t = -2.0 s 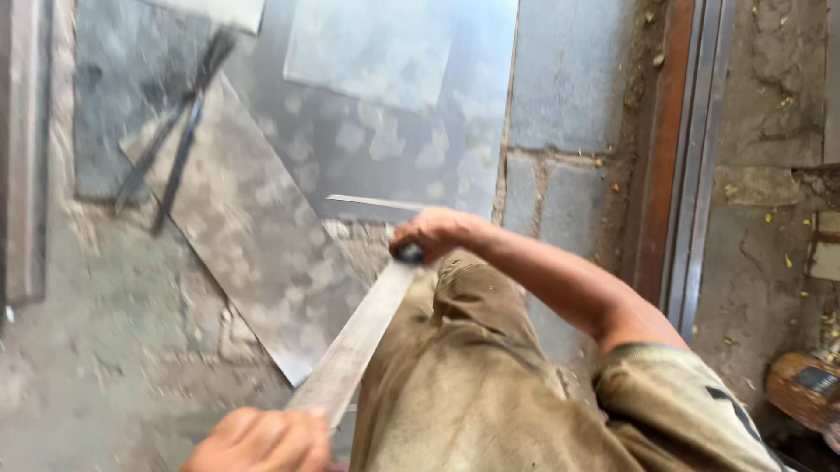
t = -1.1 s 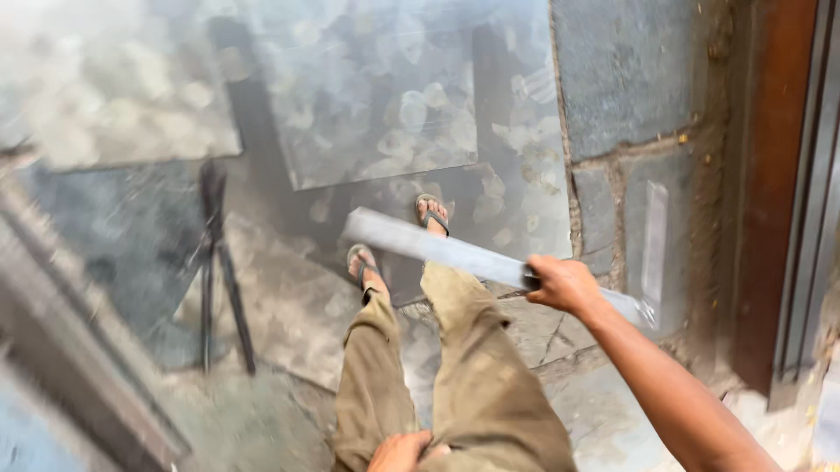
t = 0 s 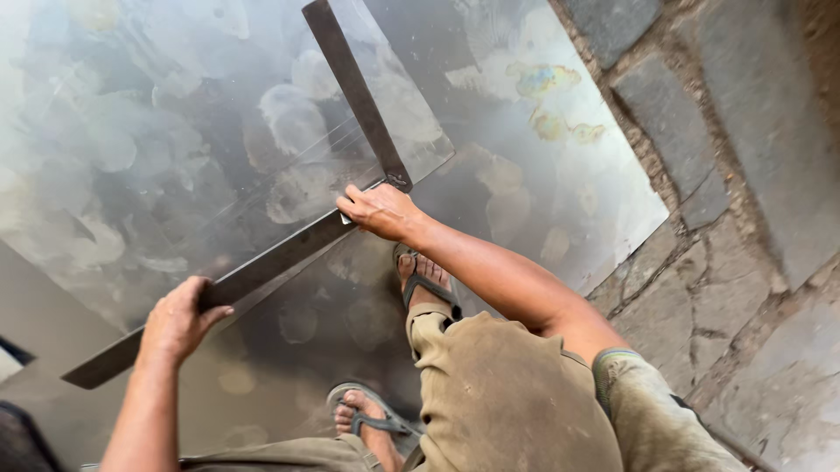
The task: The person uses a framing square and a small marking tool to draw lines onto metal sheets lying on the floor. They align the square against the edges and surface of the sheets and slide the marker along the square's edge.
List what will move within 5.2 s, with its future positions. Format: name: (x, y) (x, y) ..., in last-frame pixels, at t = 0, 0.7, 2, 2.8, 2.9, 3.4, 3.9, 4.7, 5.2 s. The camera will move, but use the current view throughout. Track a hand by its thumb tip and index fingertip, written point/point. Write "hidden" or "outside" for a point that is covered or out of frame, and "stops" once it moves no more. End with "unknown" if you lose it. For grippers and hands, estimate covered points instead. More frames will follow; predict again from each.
L-shaped steel framing square: (302, 244) (291, 217) (288, 213) (288, 212) (288, 213) (283, 213) (290, 217) (293, 229) (301, 229)
small marking tool with yellow band: (345, 218) (337, 184) (404, 249) (328, 223) (319, 219) (319, 216) (322, 221) (391, 130) (396, 130)
left hand: (231, 309)/(207, 285) (238, 283)/(210, 260) (227, 272)/(198, 253) (229, 271)/(199, 252) (228, 272)/(198, 252) (230, 274)/(201, 256) (232, 273)/(202, 255) (228, 286)/(200, 266) (236, 289)/(210, 267)
right hand: (363, 226)/(353, 209) (354, 190)/(338, 166) (410, 256)/(402, 243) (335, 232)/(335, 220) (327, 227)/(325, 216) (334, 227)/(331, 225) (332, 228)/(326, 222) (389, 144)/(392, 135) (393, 148)/(395, 140)

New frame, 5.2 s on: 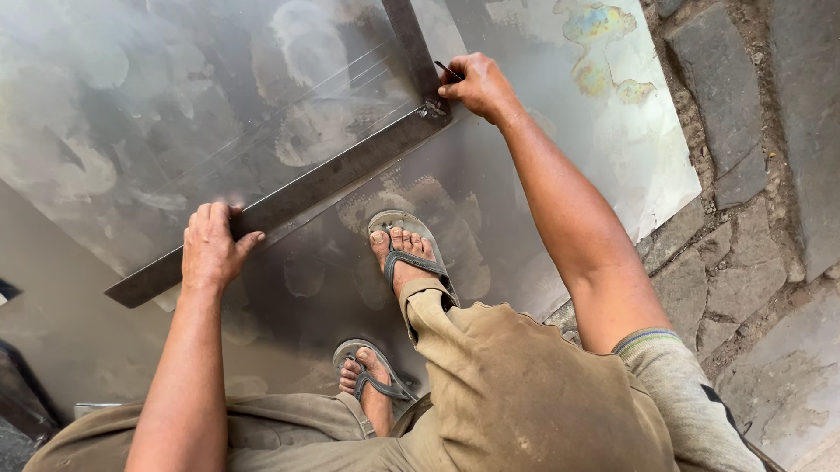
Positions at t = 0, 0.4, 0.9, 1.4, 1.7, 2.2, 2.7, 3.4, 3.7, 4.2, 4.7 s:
L-shaped steel framing square: (335, 177) (336, 180) (341, 177) (343, 178) (344, 179) (343, 176) (342, 187) (294, 129) (250, 172) (241, 148) (239, 147)
small marking tool with yellow band: (448, 71) (457, 81) (422, 191) (388, 180) (388, 179) (388, 176) (400, 210) (412, 211) (447, 238) (454, 234) (451, 232)
left hand: (262, 237)/(235, 211) (264, 239)/(237, 215) (270, 241)/(242, 222) (271, 244)/(243, 226) (272, 243)/(244, 225) (272, 247)/(244, 227) (277, 251)/(250, 226) (261, 116)/(238, 106) (331, 194)/(317, 202) (305, 186)/(312, 146) (302, 188)/(309, 147)
right hand: (443, 92)/(445, 83) (451, 92)/(452, 78) (430, 203)/(428, 184) (396, 186)/(392, 174) (395, 184)/(391, 175) (399, 190)/(395, 179) (403, 217)/(399, 202) (392, 216)/(407, 169) (443, 243)/(444, 206) (450, 235)/(456, 202) (449, 236)/(454, 201)

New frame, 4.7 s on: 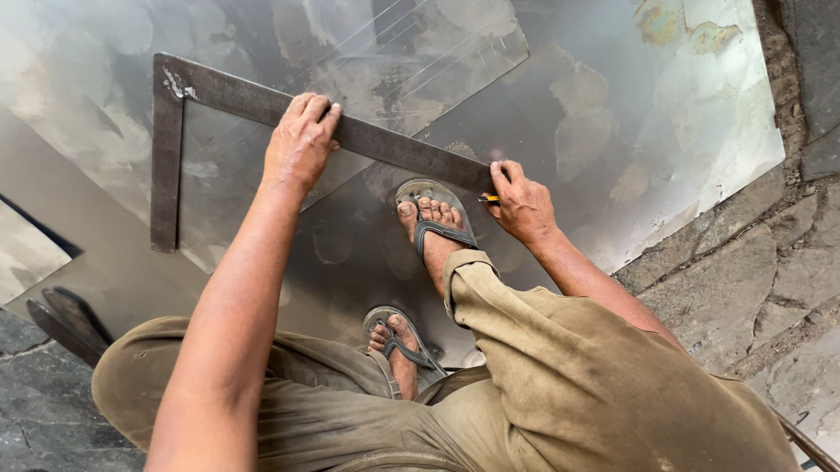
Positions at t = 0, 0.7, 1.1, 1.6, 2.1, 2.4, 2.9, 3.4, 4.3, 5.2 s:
L-shaped steel framing square: (269, 106) (273, 107) (272, 102) (267, 102) (272, 112) (270, 110) (266, 115) (282, 132) (318, 126) (324, 119)
small marking tool with yellow band: (490, 198) (490, 201) (492, 203) (491, 202) (424, 129) (351, 120) (457, 158) (459, 179) (383, 74) (390, 68)
left hand: (333, 148)/(338, 105) (333, 147)/(338, 105) (337, 146)/(339, 102) (334, 143)/(336, 100) (335, 120)/(330, 114) (334, 122)/(334, 106) (324, 156)/(321, 115) (200, 228)/(168, 227) (213, 189)/(175, 171) (218, 185)/(189, 173)
right hand: (488, 202)/(494, 164) (484, 198)/(494, 165) (488, 195)/(497, 164) (486, 198)/(496, 166) (426, 145)/(420, 123) (377, 129)/(352, 112) (466, 162)/(451, 142) (459, 191)/(454, 154) (387, 77)/(383, 67) (395, 80)/(379, 62)

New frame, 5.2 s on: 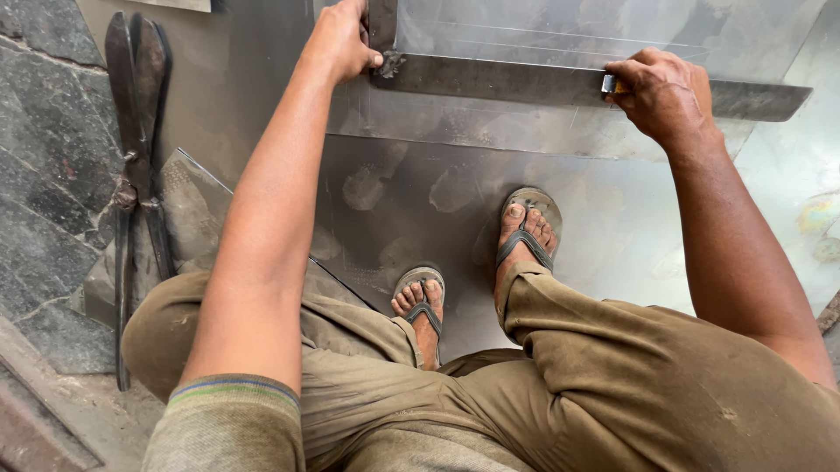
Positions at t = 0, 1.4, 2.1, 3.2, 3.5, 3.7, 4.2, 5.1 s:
L-shaped steel framing square: (532, 83) (517, 91) (527, 90) (524, 119) stops
small marking tool with yellow band: (613, 85) (510, 131) (553, 100) (584, 115) (581, 115) (578, 115) (486, 142) (477, 139)
left hand: (379, 63)/(364, 31) (372, 65)/(358, 31) (381, 74)/(364, 40) (385, 102)/(370, 74) stops
right hand: (608, 97)/(609, 74) (508, 135)/(505, 125) (551, 116)/(559, 94) (574, 144)/(589, 106) (573, 143)/(588, 105) (570, 143)/(585, 106) (489, 157)/(493, 142) (483, 150)/(482, 139)

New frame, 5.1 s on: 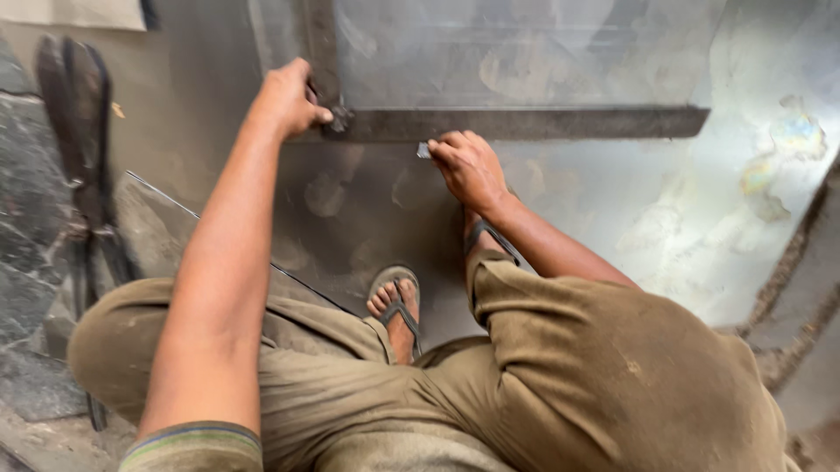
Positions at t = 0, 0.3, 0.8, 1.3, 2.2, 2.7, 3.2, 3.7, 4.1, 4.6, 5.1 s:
L-shaped steel framing square: (470, 125) (470, 124) (469, 145) (508, 139) (504, 129) (502, 127) (508, 123) (510, 126) (510, 126) (502, 148) (485, 165)
small marking tool with yellow band: (425, 149) (422, 148) (547, 126) (547, 92) (547, 77) (543, 80) (548, 78) (549, 79) (548, 80) (487, 131) (479, 147)
left hand: (329, 118)/(311, 89) (328, 118)/(309, 93) (335, 160)/(309, 128) (446, 224)/(423, 199) (449, 220)/(427, 194) (451, 218)/(428, 191) (455, 219)/(431, 191) (458, 218)/(434, 193) (450, 214)/(445, 191) (458, 206)/(448, 196) (457, 211)/(447, 200)
right hand: (433, 160)/(431, 149) (438, 158)/(431, 151) (548, 151)/(558, 114) (556, 99)/(539, 80) (561, 87)/(538, 63) (558, 84)/(536, 62) (562, 80)/(539, 58) (562, 81)/(542, 61) (564, 84)/(540, 62) (500, 118)/(483, 123) (503, 141)/(475, 146)

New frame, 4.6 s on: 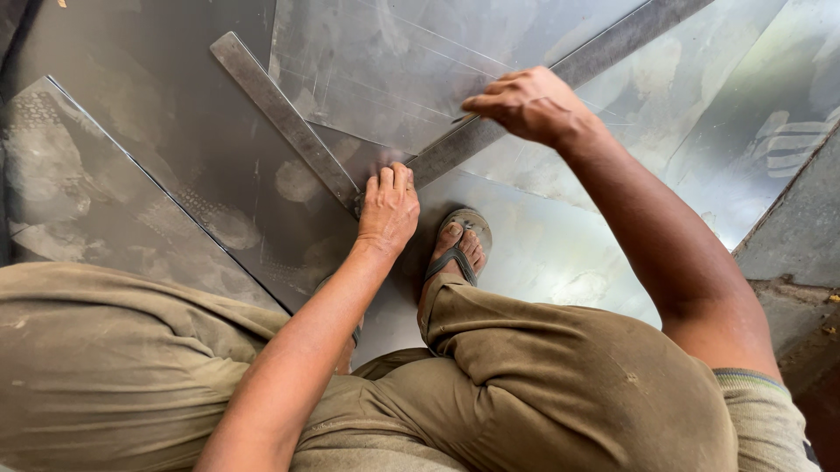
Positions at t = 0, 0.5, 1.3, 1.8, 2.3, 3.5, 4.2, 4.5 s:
L-shaped steel framing square: (472, 136) (449, 149) (497, 118) (474, 151) (656, 149) (661, 126) (651, 151) (622, 151)
small marking tool with yellow band: (465, 114) (449, 127) (522, 74) (542, 179) (607, 236) (622, 217) (617, 223) (595, 218)
metal sheet with scribed lines: (492, 39) (492, 39) (492, 39) (492, 39) outside outside stops
left hand: (410, 184)/(400, 169) (406, 188)/(398, 173) (406, 175)/(406, 149) (401, 120)/(413, 95) (283, 23)/(287, 33) outside outside (363, 38)/(350, 12)
right hand: (483, 106)/(463, 103) (475, 130)/(446, 125) (529, 89)/(522, 66) (522, 196)/(546, 173) (576, 212)/(592, 218) (588, 203)/(596, 211) (580, 210)/(584, 225) (565, 207)/(573, 219)

